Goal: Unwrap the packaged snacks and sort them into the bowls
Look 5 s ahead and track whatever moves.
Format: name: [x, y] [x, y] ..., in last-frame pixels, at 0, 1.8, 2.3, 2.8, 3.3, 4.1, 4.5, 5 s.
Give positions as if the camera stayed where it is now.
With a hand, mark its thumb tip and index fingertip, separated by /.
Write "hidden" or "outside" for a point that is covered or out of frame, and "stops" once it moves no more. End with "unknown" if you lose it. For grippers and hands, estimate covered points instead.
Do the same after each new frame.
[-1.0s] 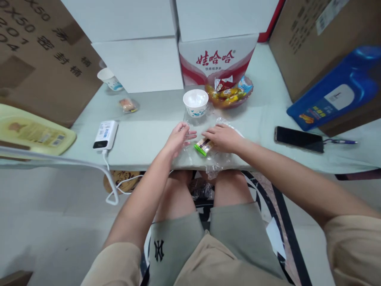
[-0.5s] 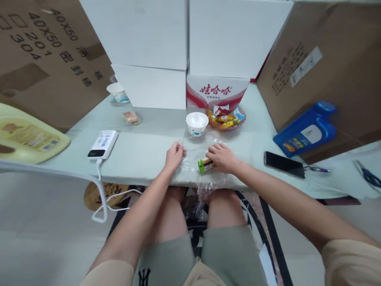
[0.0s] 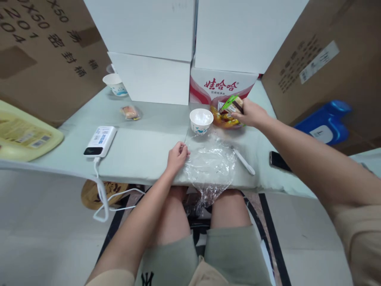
green-edged snack packets: [232, 106] [217, 106] [225, 108] [223, 112] [227, 112] stops
clear plastic wrap sheet: [210, 167] [211, 163] [211, 164] [211, 163] [201, 157] [200, 168] [199, 165] [198, 169]
left hand: [186, 146]/[186, 150] [188, 147]/[187, 149] [188, 148]/[187, 150] [188, 147]/[187, 150] [186, 137]/[185, 131] [166, 179]/[164, 181] [163, 173]/[163, 176] [164, 160]/[165, 168]
right hand: [230, 116]/[238, 107] [215, 109]/[222, 107] [219, 113]/[223, 109] [220, 113]/[224, 107] [218, 191]/[211, 173] [238, 187]/[236, 186] [232, 171]/[230, 177] [226, 166]/[228, 159]

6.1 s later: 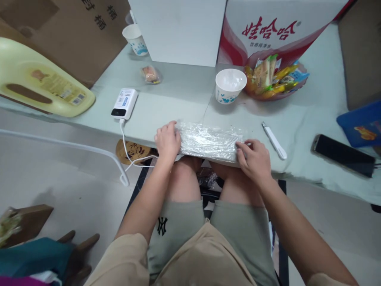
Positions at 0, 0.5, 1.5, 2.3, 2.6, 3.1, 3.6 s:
clear plastic wrap sheet: [210, 142] [217, 151] [221, 142] [222, 143] [225, 136] [228, 143] hidden
left hand: [177, 132]/[178, 124] [200, 128]/[208, 114] [214, 127]/[213, 122] [210, 136]/[208, 113] [213, 131]/[214, 128] [214, 131]/[214, 131] [211, 123]/[207, 116]
right hand: [240, 151]/[235, 144] [232, 151]/[235, 124] [238, 129]/[235, 126] [232, 138]/[235, 125] [236, 132]/[238, 129] [246, 135]/[245, 136] unknown

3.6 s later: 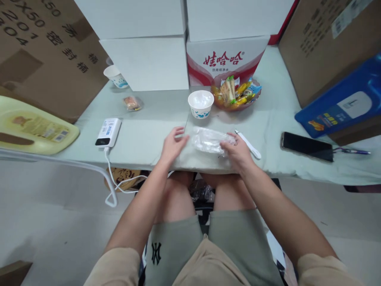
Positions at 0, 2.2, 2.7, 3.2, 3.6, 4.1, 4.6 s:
clear plastic wrap sheet: [133, 104] [133, 104] [133, 104] [159, 112] [183, 119] [200, 137] [199, 138]
orange cracker packet with yellow snack: [132, 103] [132, 103] [132, 103] [157, 112] [181, 120] [199, 139] [198, 140]
left hand: [189, 140]/[185, 135] [205, 114]/[207, 114] [176, 89]/[179, 90] unknown

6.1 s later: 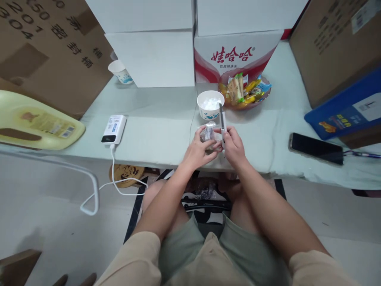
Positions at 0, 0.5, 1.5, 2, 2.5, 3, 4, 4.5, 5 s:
clear plastic wrap sheet: [209, 135] [213, 131] [211, 137] [210, 134] [207, 141] [215, 138] [207, 149] [202, 139] [208, 147]
orange cracker packet with yellow snack: [208, 137] [212, 132] [209, 138] [209, 138] [206, 141] [206, 143] [203, 149] [206, 154] [246, 90]
white utility knife: [223, 125] [225, 131] [239, 135] [245, 135] stops
left hand: [216, 151]/[216, 143] [213, 138]/[210, 120] [200, 124]/[201, 120] [208, 144]/[208, 135] [193, 132]/[190, 128] [193, 131]/[191, 132] [184, 118]/[185, 119] [175, 117]/[176, 119] [177, 114]/[178, 117]
right hand: [223, 131]/[219, 132] [222, 132]/[220, 135] [241, 139]/[240, 134] [216, 139]/[217, 129] [220, 132]/[221, 133] [235, 132]/[236, 121] [205, 153]/[194, 139] [208, 157]/[197, 141] [233, 105]/[237, 75]

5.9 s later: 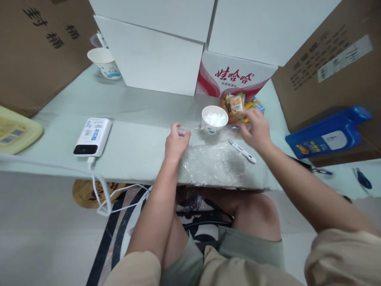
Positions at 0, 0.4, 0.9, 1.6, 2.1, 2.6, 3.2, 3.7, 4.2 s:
clear plastic wrap sheet: [213, 161] [213, 159] [233, 172] [222, 175] [220, 171] [226, 198] [216, 185] [216, 178] [212, 175]
left hand: [188, 131]/[181, 126] [197, 182]/[204, 166] [204, 198]/[204, 193] [186, 159]/[184, 171] [191, 164]/[185, 154] [204, 170]/[206, 152] [210, 164]/[209, 162] [207, 162]/[204, 154] [206, 163]/[203, 152]
right hand: [237, 126]/[232, 120] [235, 186]/[231, 173] [261, 199]/[258, 193] [256, 174]/[254, 172] [248, 177]/[248, 165] [233, 187]/[235, 164] [228, 169]/[226, 167] [233, 166]/[229, 164] [218, 177]/[220, 160]

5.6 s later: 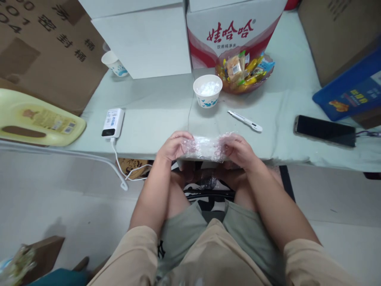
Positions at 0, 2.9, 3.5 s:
clear plastic wrap sheet: [205, 149] hidden [201, 89]
right hand: [225, 139]/[219, 141] [218, 136]/[213, 138] [222, 128]/[220, 122]

